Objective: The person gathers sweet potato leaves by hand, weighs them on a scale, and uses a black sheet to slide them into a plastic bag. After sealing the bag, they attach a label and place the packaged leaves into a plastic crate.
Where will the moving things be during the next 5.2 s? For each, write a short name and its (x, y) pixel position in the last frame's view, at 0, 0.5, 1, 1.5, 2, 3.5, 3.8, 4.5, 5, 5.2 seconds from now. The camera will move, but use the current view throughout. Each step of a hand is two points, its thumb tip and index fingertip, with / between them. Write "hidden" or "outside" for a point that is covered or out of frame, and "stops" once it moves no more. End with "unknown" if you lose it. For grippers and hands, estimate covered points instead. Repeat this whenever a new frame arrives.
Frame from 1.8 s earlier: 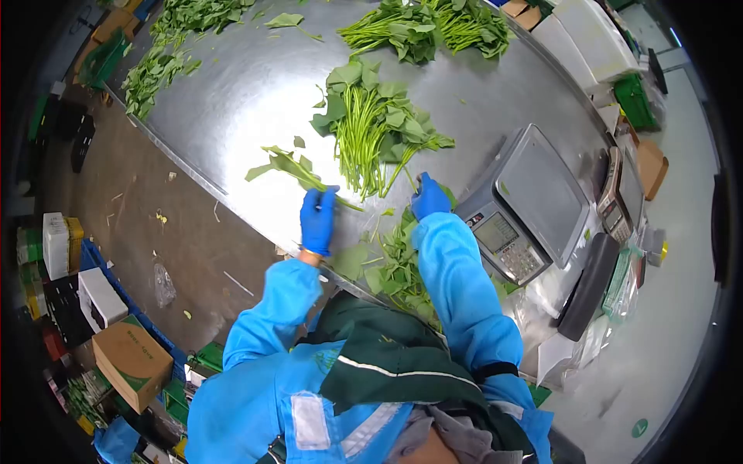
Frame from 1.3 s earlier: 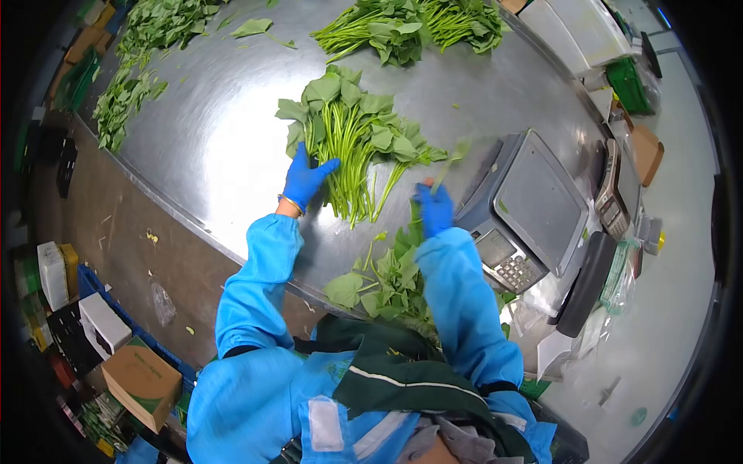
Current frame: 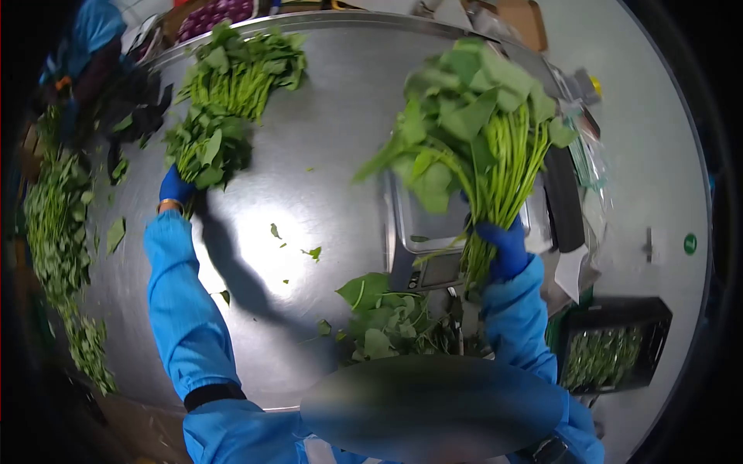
bunch of sweet potato leaves: (485, 145) (471, 152) (476, 176) stops
bunch of sweet potato leaves: (209, 147) (235, 225) (275, 333) (357, 339) (351, 346) (324, 339) (327, 336) (230, 339) (260, 326) (270, 334)
small handful of sweet potato leaves: hidden hidden hidden hidden (410, 342) (502, 156) (521, 171) (518, 170) (507, 157) (542, 160)
left hand: (200, 180)/(184, 159) (241, 256)/(228, 243) (321, 358)/(312, 346) (378, 388)/(357, 368) (382, 392)/(369, 374) (356, 371)/(353, 358) (356, 369)/(354, 357) (282, 371)/(261, 358) (280, 364)/(246, 367) (292, 363)/(266, 357)
right hand: (478, 228)/(474, 196) (457, 195)/(482, 165) (438, 316)/(433, 303) (374, 362)/(372, 357) (391, 363)/(382, 353) (471, 203)/(491, 177) (494, 218)/(505, 187) (508, 221)/(512, 199) (489, 197)/(494, 181) (530, 189)/(531, 181)

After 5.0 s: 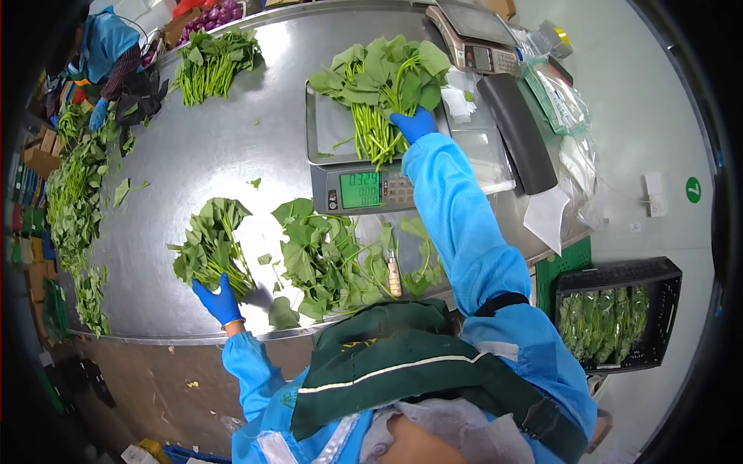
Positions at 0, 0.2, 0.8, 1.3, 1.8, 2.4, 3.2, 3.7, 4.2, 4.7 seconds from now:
bunch of sweet potato leaves: (371, 99) (371, 99) (384, 87) (380, 91) (375, 88) (375, 97) stops
small handful of sweet potato leaves: (410, 81) (448, 77) (419, 85) hidden hidden hidden hidden hidden hidden hidden
black sheet: (518, 132) (518, 132) (518, 132) (518, 132) (518, 132) (518, 132) (510, 123) (519, 116) (518, 114) (527, 108)
left hand: (220, 275)/(196, 278) (223, 266)/(205, 260) (378, 110)/(351, 88) (376, 119)/(347, 100) (376, 125)/(368, 107) (370, 134)/(367, 118) (327, 204)/(326, 191) (334, 213)/(334, 204) (333, 246)/(330, 237) (363, 265)/(359, 258)
right hand: (393, 116)/(403, 106) (435, 102)/(441, 98) (397, 114)/(403, 105) (421, 100)/(423, 101) (385, 113)/(393, 100) (429, 110)/(433, 103) (514, 163)/(534, 149) (543, 149)/(552, 139) (517, 158)/(533, 141) (539, 154)/(546, 136)

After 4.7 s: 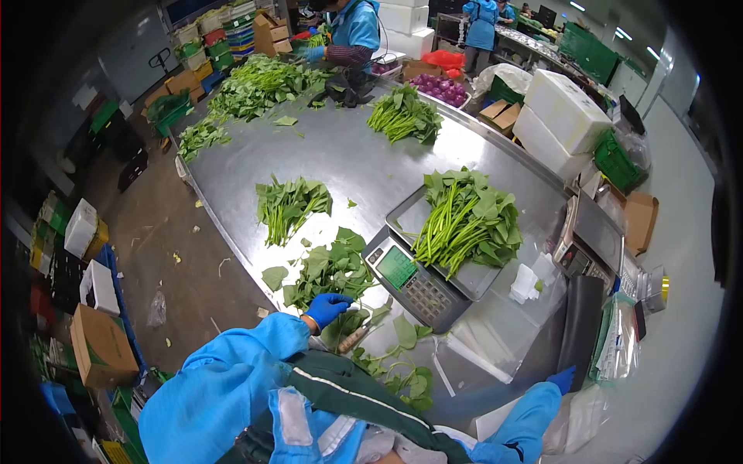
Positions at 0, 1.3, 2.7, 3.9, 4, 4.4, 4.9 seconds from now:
bunch of sweet potato leaves: (467, 220) (464, 219) (520, 348) (506, 339) (501, 342) (496, 351) (502, 358)
black sheet: (580, 331) (508, 366) (508, 366) (508, 366) (508, 366) (509, 367) (519, 376)
left hand: (346, 306)/(350, 301) (434, 211)/(423, 194) (504, 352)/(511, 334) (491, 348)/(497, 328) (481, 351)/(489, 337) (463, 358)/(472, 344) (482, 343)/(492, 339)
right hand: (557, 378)/(576, 367) (473, 262)/(474, 263) (488, 361)/(512, 365) (497, 359)/(514, 364) (494, 365)/(508, 370) (492, 392)/(497, 389) (515, 395)/(514, 391)

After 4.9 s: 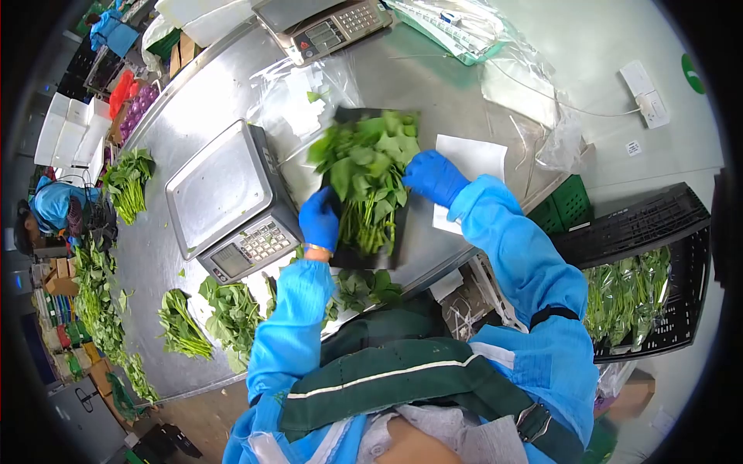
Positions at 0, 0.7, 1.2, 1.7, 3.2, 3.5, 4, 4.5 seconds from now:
bunch of sweet potato leaves: (367, 176) (407, 175) (402, 162) (441, 184) (415, 207) (427, 199) (462, 204) (399, 222)
black sheet: (369, 191) (398, 183) (386, 175) (420, 202) (385, 222) (392, 217) (428, 217) (389, 218)
clear plastic bag: hidden (329, 143) (329, 143) (329, 143) (326, 148) (329, 149) (376, 135) (367, 155)
left hand: (329, 203)/(330, 189) (383, 210)/(385, 166) (384, 185)/(385, 184) (430, 208)/(427, 210) (359, 177)/(361, 166) (341, 196)/(326, 178) (350, 167)/(332, 156) (361, 207)/(364, 204)
right hand: (415, 183)/(411, 182) (399, 162)/(393, 142) (408, 163)/(393, 129) (444, 234)/(450, 174) (403, 229)/(410, 188) (415, 220)/(419, 190) (449, 219)/(451, 194) (417, 204)/(425, 186)

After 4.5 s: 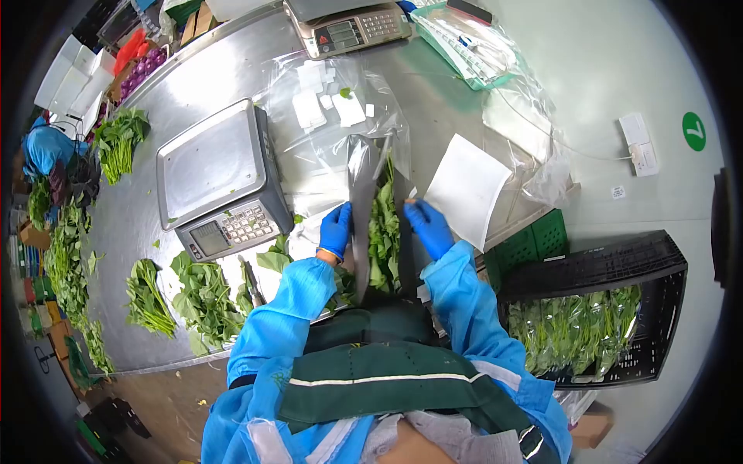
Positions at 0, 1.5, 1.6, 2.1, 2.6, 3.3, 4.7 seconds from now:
bunch of sweet potato leaves: (384, 226) (377, 232) (384, 257) (364, 248) (384, 247) (391, 257) (394, 277)
black sheet: (376, 220) (390, 205) (402, 230) (531, 173) (463, 82) (434, 129) (434, 129)
clear plastic bag: (366, 157) (391, 264) (399, 290) (383, 242) (385, 249) (395, 265) (396, 287)
left hand: (349, 206)/(352, 204) (358, 285)/(321, 183) (367, 286)/(342, 189) (389, 278)/(343, 173) (377, 312)/(388, 286) (366, 289)/(364, 276) (355, 339)/(354, 329)
right hand: (405, 211)/(415, 196) (472, 217)/(469, 209) (477, 248)/(485, 232) unknown

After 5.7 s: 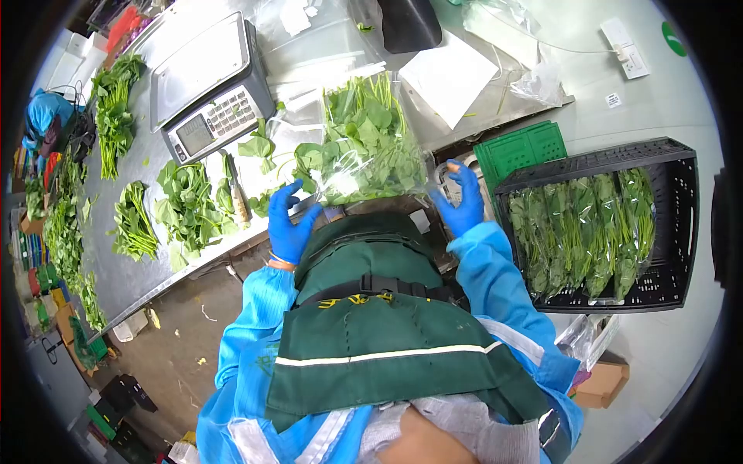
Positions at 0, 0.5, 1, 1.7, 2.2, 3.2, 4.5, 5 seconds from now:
bunch of sweet potato leaves: (369, 139) (381, 128) (437, 139) (510, 156) (550, 186) (649, 236) hidden hidden
clear plastic bag: (369, 139) (382, 132) (435, 145) (507, 160) (551, 190) (649, 236) hidden hidden
left hand: (316, 203)/(299, 187) (300, 112)/(304, 85) (399, 168)/(406, 148) (474, 161)/(481, 153) (536, 173)/(542, 178) (449, 241)/(459, 235) (299, 242)/(311, 238) (147, 253)/(146, 254)
right hand: (435, 187)/(447, 167) (480, 97)/(479, 88) (538, 118)/(519, 99) (511, 230)/(509, 198) (546, 266)/(570, 254) (637, 260)/(653, 253) (361, 240)/(358, 232) (164, 234)/(168, 229)

